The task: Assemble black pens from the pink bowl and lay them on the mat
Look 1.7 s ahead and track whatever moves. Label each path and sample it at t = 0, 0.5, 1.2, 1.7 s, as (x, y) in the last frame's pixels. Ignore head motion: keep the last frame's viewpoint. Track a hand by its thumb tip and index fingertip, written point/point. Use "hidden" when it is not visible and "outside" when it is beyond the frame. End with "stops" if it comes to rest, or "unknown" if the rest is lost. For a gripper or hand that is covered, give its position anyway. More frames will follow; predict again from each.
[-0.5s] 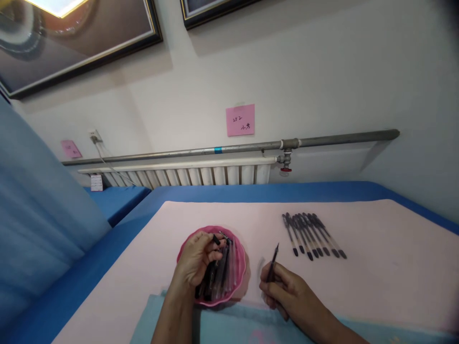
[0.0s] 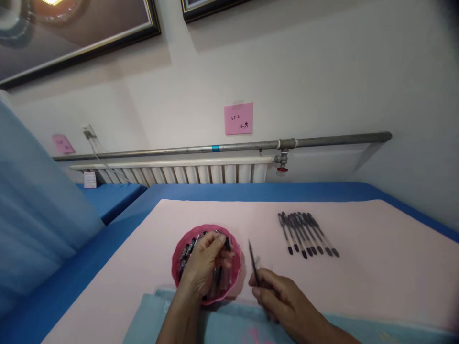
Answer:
black pen body: (255, 269) (246, 276) (250, 275) (255, 273)
small black pen tip piece: (227, 244) (233, 245) (241, 252) (249, 256)
left hand: (227, 234)/(226, 241) (232, 235)/(230, 242) (241, 242)/(241, 243) (251, 250)/(250, 255)
right hand: (253, 286)/(257, 294) (251, 298)/(255, 310) (251, 293)/(251, 301) (253, 281)/(261, 296)

